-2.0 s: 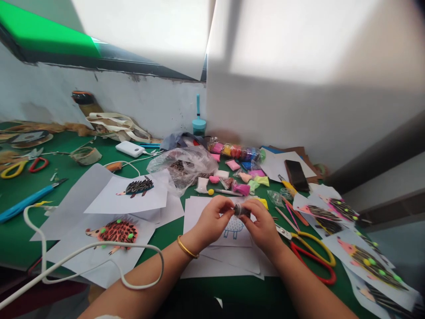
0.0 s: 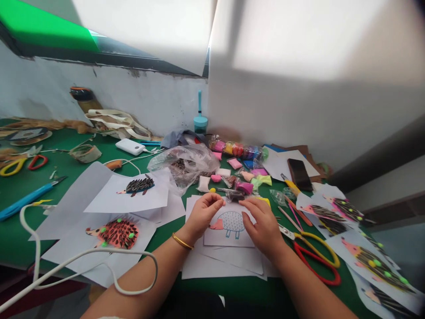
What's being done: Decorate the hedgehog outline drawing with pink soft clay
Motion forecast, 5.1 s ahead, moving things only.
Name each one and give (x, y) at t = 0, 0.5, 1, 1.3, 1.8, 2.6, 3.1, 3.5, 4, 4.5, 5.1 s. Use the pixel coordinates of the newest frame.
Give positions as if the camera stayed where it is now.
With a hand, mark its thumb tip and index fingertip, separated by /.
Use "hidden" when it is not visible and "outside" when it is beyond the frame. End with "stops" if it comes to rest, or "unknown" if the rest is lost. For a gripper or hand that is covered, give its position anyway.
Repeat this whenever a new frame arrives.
left hand: (225, 201)/(222, 204) (229, 205)/(229, 207) (226, 202)/(228, 213) (229, 208)/(230, 210) (230, 208)/(227, 212) (231, 209)/(225, 214) (233, 212)/(229, 214) (230, 205)/(229, 216) (229, 206)/(225, 217) (231, 207)/(228, 217) (232, 211)/(227, 213)
right hand: (246, 212)/(239, 201) (243, 217)/(235, 205) (241, 219)/(234, 208) stops

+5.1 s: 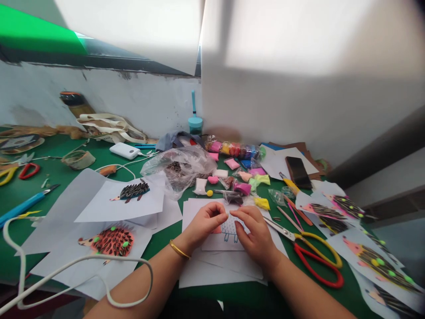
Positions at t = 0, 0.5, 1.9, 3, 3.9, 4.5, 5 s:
left hand: (229, 215)/(224, 217) (230, 216)/(225, 217) (234, 217)/(232, 226) (214, 242)/(221, 215) (213, 243)/(222, 209) stops
right hand: (238, 223)/(231, 212) (238, 223)/(230, 212) (234, 224)/(231, 217) (218, 226)/(218, 228) (219, 226)/(218, 229) (227, 230)/(218, 228) (228, 231)/(217, 229)

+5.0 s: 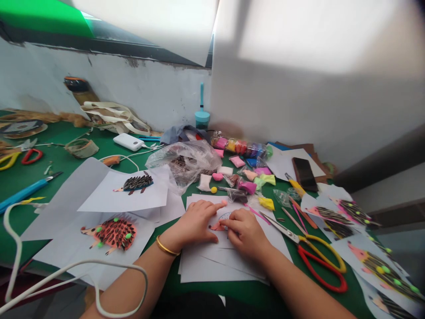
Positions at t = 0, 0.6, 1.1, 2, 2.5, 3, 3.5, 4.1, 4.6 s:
left hand: (216, 240)/(227, 204) (210, 218)/(221, 210) (210, 218)/(222, 209) (209, 217)/(221, 211) (210, 215)/(220, 210) (214, 213)/(222, 208) stops
right hand: (231, 228)/(219, 225) (234, 226)/(223, 221) (232, 226)/(220, 222) (235, 232)/(221, 229) (235, 234)/(220, 231) (232, 239)/(215, 231) (234, 232)/(221, 226) (248, 215)/(242, 211) (254, 214)/(245, 207)

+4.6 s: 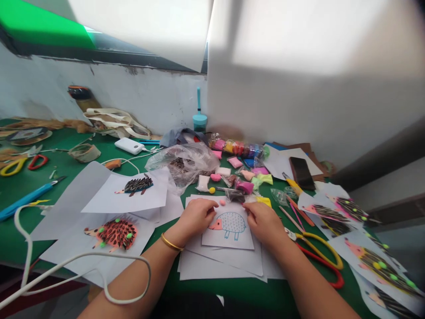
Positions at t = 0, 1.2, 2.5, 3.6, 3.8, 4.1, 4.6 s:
magenta clay in clear packet: (245, 187) (245, 187) (245, 187) (247, 180) (239, 195) (235, 201) (235, 207)
small light pink clay lump: (222, 203) (215, 196) (209, 192) hidden hidden hidden hidden
left hand: (213, 211)/(219, 210) (219, 196)/(218, 197) (213, 190)/(213, 192) (217, 206)/(222, 201) (224, 205)/(224, 195) (223, 202)/(225, 199) (224, 204)/(225, 201)
right hand: (251, 214)/(242, 207) (250, 214)/(241, 210) (248, 214)/(240, 212) (251, 188)/(250, 177) (245, 202)/(244, 190) (239, 208)/(238, 196) (234, 213)/(232, 200)

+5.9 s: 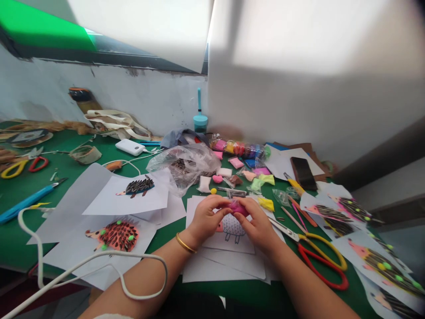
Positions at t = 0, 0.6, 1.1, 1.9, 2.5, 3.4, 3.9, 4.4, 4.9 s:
magenta clay in clear packet: (238, 208) (238, 220) (239, 220) (240, 222) (237, 210) (260, 200) (272, 195) stops
left hand: (232, 210)/(232, 205) (233, 214)/(231, 208) (232, 211)/(231, 216) (232, 214)/(231, 219) (228, 206)/(227, 208) (213, 191)/(215, 192) (219, 196)/(217, 193) (224, 202)/(222, 194) (222, 196)/(221, 196)
right hand: (235, 214)/(234, 200) (239, 212)/(237, 215) (240, 212)/(240, 217) (240, 213)/(242, 219) (235, 215)/(236, 204) (260, 198)/(257, 192) (240, 200)/(236, 193) (233, 206)/(235, 197) (231, 208)/(234, 200)

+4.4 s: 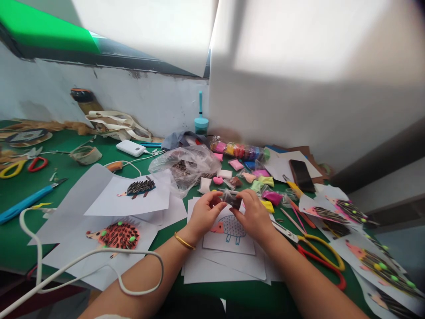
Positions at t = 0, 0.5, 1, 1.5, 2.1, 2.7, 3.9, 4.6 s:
left hand: (225, 203)/(223, 195) (223, 197)/(222, 197) (231, 208)/(222, 207) (228, 203)/(224, 207) (225, 202)/(225, 202) (223, 201)/(221, 204) (217, 202)/(219, 202) (221, 245)/(227, 234)
right hand: (234, 207)/(235, 199) (232, 209)/(235, 201) (234, 211)/(231, 207) (234, 208)/(234, 198) (234, 209)/(230, 200) (228, 214)/(227, 201) (245, 205)/(238, 195) (247, 234)/(240, 226)

